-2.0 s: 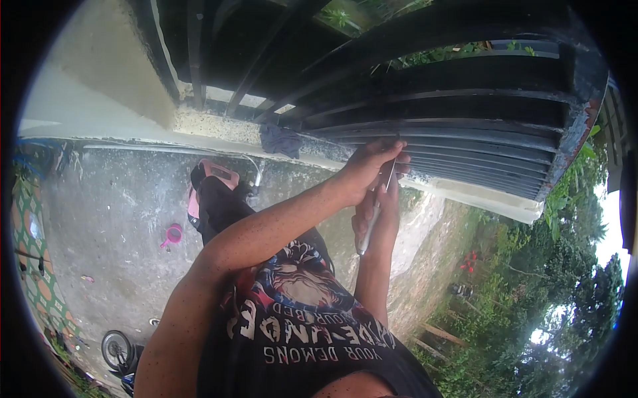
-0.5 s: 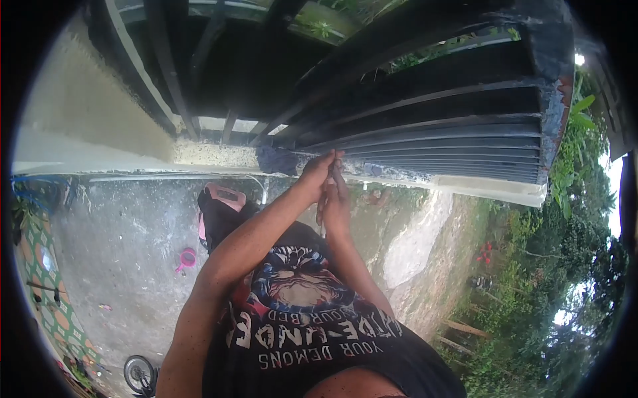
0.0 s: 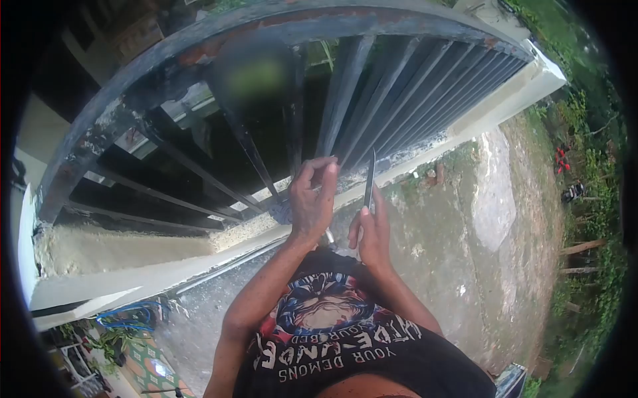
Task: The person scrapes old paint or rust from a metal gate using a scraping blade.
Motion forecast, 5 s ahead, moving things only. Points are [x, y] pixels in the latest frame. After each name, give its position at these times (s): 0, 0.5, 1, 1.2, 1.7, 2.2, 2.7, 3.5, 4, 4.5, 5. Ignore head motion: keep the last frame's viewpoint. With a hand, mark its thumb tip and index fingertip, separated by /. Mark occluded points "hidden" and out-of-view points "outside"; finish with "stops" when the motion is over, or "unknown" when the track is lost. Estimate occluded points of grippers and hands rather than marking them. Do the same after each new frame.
scraping knife with a pale handle: [368, 196] [359, 177] [354, 178] [357, 171] [350, 167] [344, 186] [355, 184] [348, 178] [334, 175] [333, 171] [330, 178]
left hand: [333, 167]/[333, 164] [372, 146]/[361, 105] [363, 115]/[345, 89] [361, 116]/[342, 88] [363, 116]/[345, 89] [367, 116]/[336, 84] [365, 46]/[354, 54] [364, 66]/[354, 91] [345, 90]/[344, 97] [348, 89]/[344, 104] [348, 90]/[346, 106]
right hand: [366, 208]/[371, 182] [362, 185]/[356, 161] [359, 187]/[351, 165] [363, 180]/[355, 158] [357, 180]/[349, 167] [349, 196]/[344, 187] [358, 196]/[354, 171] [354, 187]/[350, 181] [339, 185]/[339, 185] [342, 185]/[341, 184] [335, 193]/[335, 189]

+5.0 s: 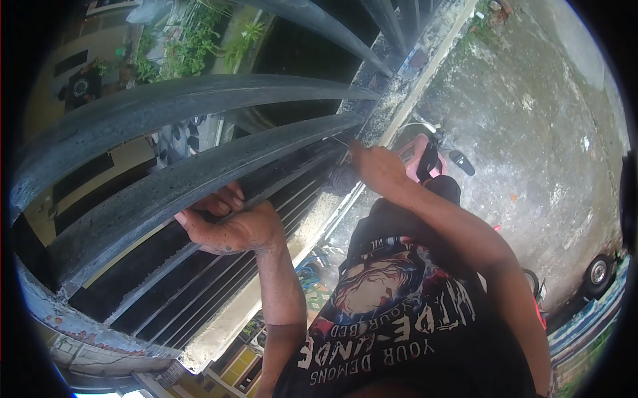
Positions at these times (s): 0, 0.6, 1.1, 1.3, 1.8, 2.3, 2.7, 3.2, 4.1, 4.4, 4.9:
scraping knife with a pale handle: [347, 145] [361, 144] [356, 142] [344, 146] [350, 144] [358, 143] [357, 142] [351, 143] [352, 155] [354, 151] [362, 147]
right hand: [362, 161]/[362, 153] [371, 155]/[370, 147] [368, 151]/[365, 144] [361, 162]/[356, 152] [364, 157]/[360, 148] [367, 153]/[364, 143] [366, 150]/[365, 140] [367, 156]/[361, 148] [365, 171]/[364, 160] [368, 167]/[365, 156] [373, 160]/[371, 148]

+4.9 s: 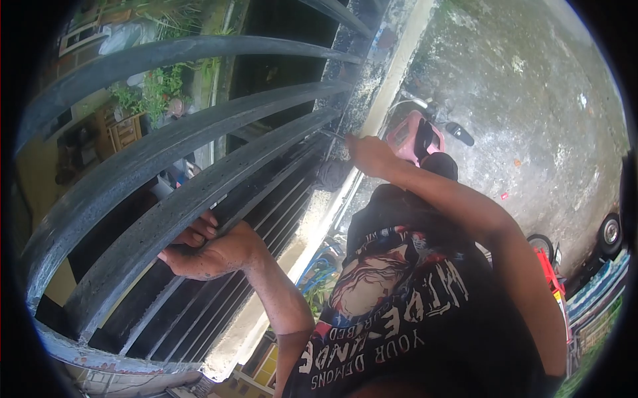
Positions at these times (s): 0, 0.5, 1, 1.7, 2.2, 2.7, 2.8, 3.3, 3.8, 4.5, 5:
left hand: [159, 250]/[188, 241] [155, 255]/[193, 243] [158, 250]/[190, 246] [159, 249]/[192, 244] [158, 250]/[189, 242] [157, 249]/[182, 237] [157, 249]/[189, 241] [173, 230]/[198, 222] stops
right hand: [357, 152]/[353, 140] [347, 153]/[333, 135] [345, 141]/[335, 136] [343, 146]/[336, 141] [335, 152]/[328, 141] [344, 150]/[336, 142] [347, 146]/[339, 139] [342, 142]/[333, 141] [340, 143]/[330, 139] [341, 142]/[333, 137] [340, 140]/[329, 131]

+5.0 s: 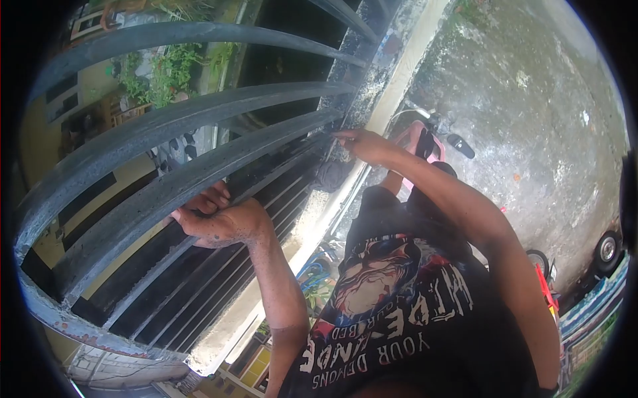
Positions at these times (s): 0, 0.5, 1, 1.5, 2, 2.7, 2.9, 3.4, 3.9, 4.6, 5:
right hand: [341, 141]/[331, 132] [337, 149]/[327, 145] [335, 143]/[328, 139] [337, 140]/[331, 137] [346, 141]/[343, 138] [346, 147]/[340, 134] [344, 148]/[339, 137] [343, 147]/[338, 135] [355, 156]/[351, 142] [352, 153]/[345, 139] [351, 146]/[346, 135]

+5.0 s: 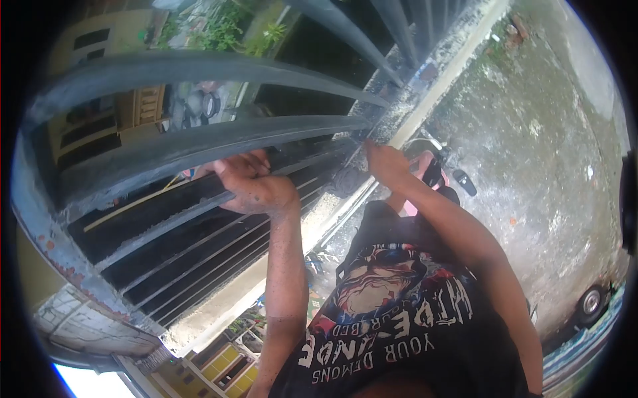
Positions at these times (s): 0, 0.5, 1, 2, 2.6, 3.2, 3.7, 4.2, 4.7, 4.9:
scraping knife with a pale handle: [362, 143] [359, 147] [364, 147] [356, 148] [349, 154] [352, 151] stops
left hand: [216, 158]/[224, 155] [224, 153]/[223, 155] [220, 152]/[222, 153] [209, 160]/[227, 144] [212, 164]/[241, 160] stops
right hand: [375, 156]/[372, 145] [362, 155]/[365, 150] [368, 150]/[369, 146] [366, 163]/[367, 156] [364, 170]/[363, 160] [363, 165]/[363, 155] stops

